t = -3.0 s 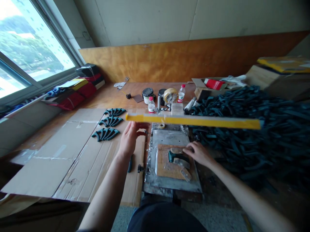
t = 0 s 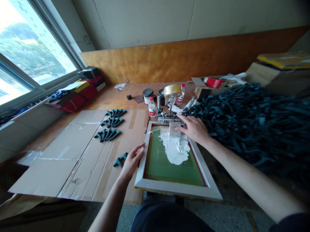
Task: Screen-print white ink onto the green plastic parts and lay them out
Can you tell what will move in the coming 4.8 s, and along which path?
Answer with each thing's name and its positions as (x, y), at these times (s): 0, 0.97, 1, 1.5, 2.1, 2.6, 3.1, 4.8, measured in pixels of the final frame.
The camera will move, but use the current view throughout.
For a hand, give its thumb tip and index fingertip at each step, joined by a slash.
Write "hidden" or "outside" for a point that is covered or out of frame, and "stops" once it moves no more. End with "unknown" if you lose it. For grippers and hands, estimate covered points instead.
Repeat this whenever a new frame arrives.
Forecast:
hinged screen-printing frame with green mesh: (173, 157) (183, 109) (183, 109) (183, 109) (171, 160) (168, 156) (170, 157) (184, 111)
small ink-covered squeegee: (175, 130) (175, 130) (175, 130) (175, 130) (175, 130) (174, 163) (172, 152) hidden
green plastic handle part: hidden (224, 165) (224, 165) (184, 156) hidden hidden hidden (108, 177)
left hand: (144, 149)/(145, 145) (122, 165)/(124, 168) (120, 166)/(121, 170) (125, 145)/(127, 152) (145, 157)/(146, 153) (147, 162)/(145, 154) (147, 160)/(144, 152) (119, 170)/(115, 173)
right hand: (180, 126)/(180, 115) (223, 162)/(216, 159) (229, 163)/(222, 161) (195, 157)/(184, 151) (190, 136)/(189, 129) (183, 159)/(181, 163) (176, 152)/(172, 148) unknown

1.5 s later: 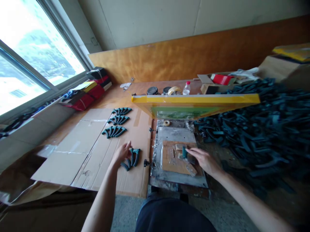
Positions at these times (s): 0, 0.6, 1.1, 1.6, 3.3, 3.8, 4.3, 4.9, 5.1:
hinged screen-printing frame with green mesh: (189, 106) (174, 156) (172, 153) (174, 154) (188, 108) (188, 108) (188, 108) (195, 108) (189, 122)
small ink-covered squeegee: (179, 123) (179, 123) (176, 157) (174, 146) hidden hidden hidden hidden (180, 108)
green plastic handle part: (137, 156) (137, 156) (137, 156) (137, 156) (137, 156) (136, 154) (115, 146) stops
green plastic handle part: (132, 157) (132, 157) (132, 157) (132, 157) (132, 157) (131, 154) (111, 144) stops
green plastic handle part: (128, 162) (128, 162) (128, 162) (128, 162) (128, 162) (124, 156) (106, 142) (107, 145) (107, 145)
green plastic handle part: (124, 165) (124, 165) (124, 165) (124, 165) (124, 165) (118, 160) (101, 143) (103, 146) (103, 146)
green plastic handle part: (188, 152) hidden hidden hidden (114, 170) (113, 168) (96, 146) (98, 148) (98, 148)
left hand: (130, 141)/(132, 148) (149, 152)/(150, 148) (151, 157)/(149, 150) (151, 155)/(148, 149) (124, 164)/(121, 167) (135, 160)/(129, 159) (112, 154)/(110, 147) (132, 110)/(143, 108) (136, 117)/(149, 120)
right hand: (199, 154)/(187, 149) (194, 134)/(193, 126) (187, 156)/(184, 160) (180, 149)/(176, 145) unknown

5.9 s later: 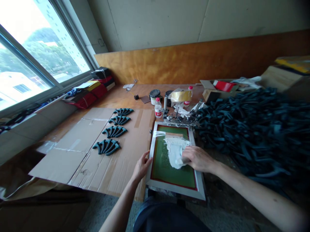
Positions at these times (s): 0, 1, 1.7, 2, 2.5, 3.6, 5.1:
hinged screen-printing frame with green mesh: (174, 157) (190, 111) (188, 110) (188, 110) (181, 151) (174, 158) (193, 108)
small ink-covered squeegee: (180, 160) hidden hidden hidden (181, 125) (180, 164) hidden
green plastic handle part: hidden (181, 155) (146, 160) (132, 162) stops
left hand: (151, 157)/(149, 152) (143, 113)/(150, 116) unknown
right hand: (186, 160)/(184, 163) (187, 156)/(190, 157) (247, 150)/(243, 149) (214, 155)/(201, 147) (197, 158)/(197, 157) (184, 164)/(179, 164) (273, 148)/(259, 144)

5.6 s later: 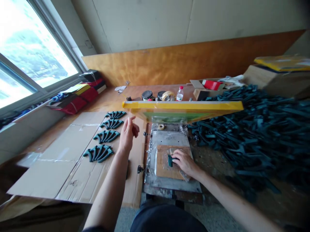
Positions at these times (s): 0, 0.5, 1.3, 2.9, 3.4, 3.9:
hinged screen-printing frame with green mesh: (178, 111) (167, 159) (167, 159) (174, 112) (174, 112) (170, 158)
small ink-covered squeegee: hidden (172, 131) (171, 159) hidden hidden (174, 129)
green plastic handle part: (172, 160) hidden hidden hidden hidden (111, 172)
left hand: (130, 125)/(135, 125) (137, 150)/(143, 153) (143, 160)/(142, 154) unknown
right hand: (175, 160)/(172, 160) (192, 146)/(187, 144) (178, 160)/(173, 162) (206, 121)/(205, 126) (183, 157)/(176, 153) (189, 144)/(188, 142)

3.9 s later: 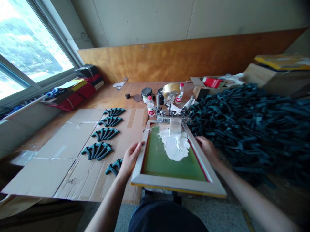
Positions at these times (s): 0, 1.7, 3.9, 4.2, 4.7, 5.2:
hinged screen-printing frame with green mesh: (173, 155) (182, 106) (170, 156) (169, 156) (170, 156) (182, 126)
small ink-covered squeegee: (175, 126) hidden (173, 137) (174, 159) (174, 157) (177, 112)
green plastic handle part: hidden (176, 153) (109, 175) stops
left hand: (141, 143)/(144, 141) (136, 112)/(143, 114) (146, 154)/(143, 148) (145, 155)/(144, 149) (146, 154)/(143, 149) (134, 118)/(142, 121)
right hand: (191, 141)/(190, 139) (182, 151)/(185, 152) (174, 141)/(173, 137) (179, 157)/(178, 160) (176, 157)/(174, 155) unknown

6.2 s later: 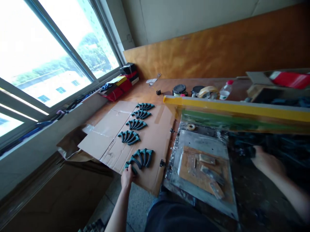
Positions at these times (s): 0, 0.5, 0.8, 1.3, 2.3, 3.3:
hinged screen-printing frame with green mesh: (237, 114) (237, 114) (237, 114) (237, 114) (213, 161) (198, 166)
small ink-covered squeegee: (221, 118) (221, 118) (221, 118) (221, 118) (221, 118) (208, 176)
roll of clear tape: (208, 93) (208, 93) (208, 93) (208, 93) (213, 90) (215, 93)
green plastic handle part: (149, 157) (150, 156) (150, 155) (128, 156) stops
green plastic handle part: (144, 156) (145, 155) (145, 154) (125, 153) stops
green plastic handle part: (140, 157) (140, 156) (140, 154) (121, 150) (122, 152) (122, 152)
green plastic handle part: (135, 161) (135, 159) (134, 157) (117, 149) (119, 153) (119, 153)
green plastic handle part: (130, 167) (130, 164) (129, 162) (111, 151) (114, 154) (114, 154)
green plastic handle part: hidden (247, 163) (201, 163) (193, 156) hidden hidden
left hand: (130, 164)/(134, 170) (145, 165)/(139, 160) (148, 162)/(142, 156) (123, 161)/(122, 154) (168, 136)/(172, 138) (170, 155)/(169, 150)

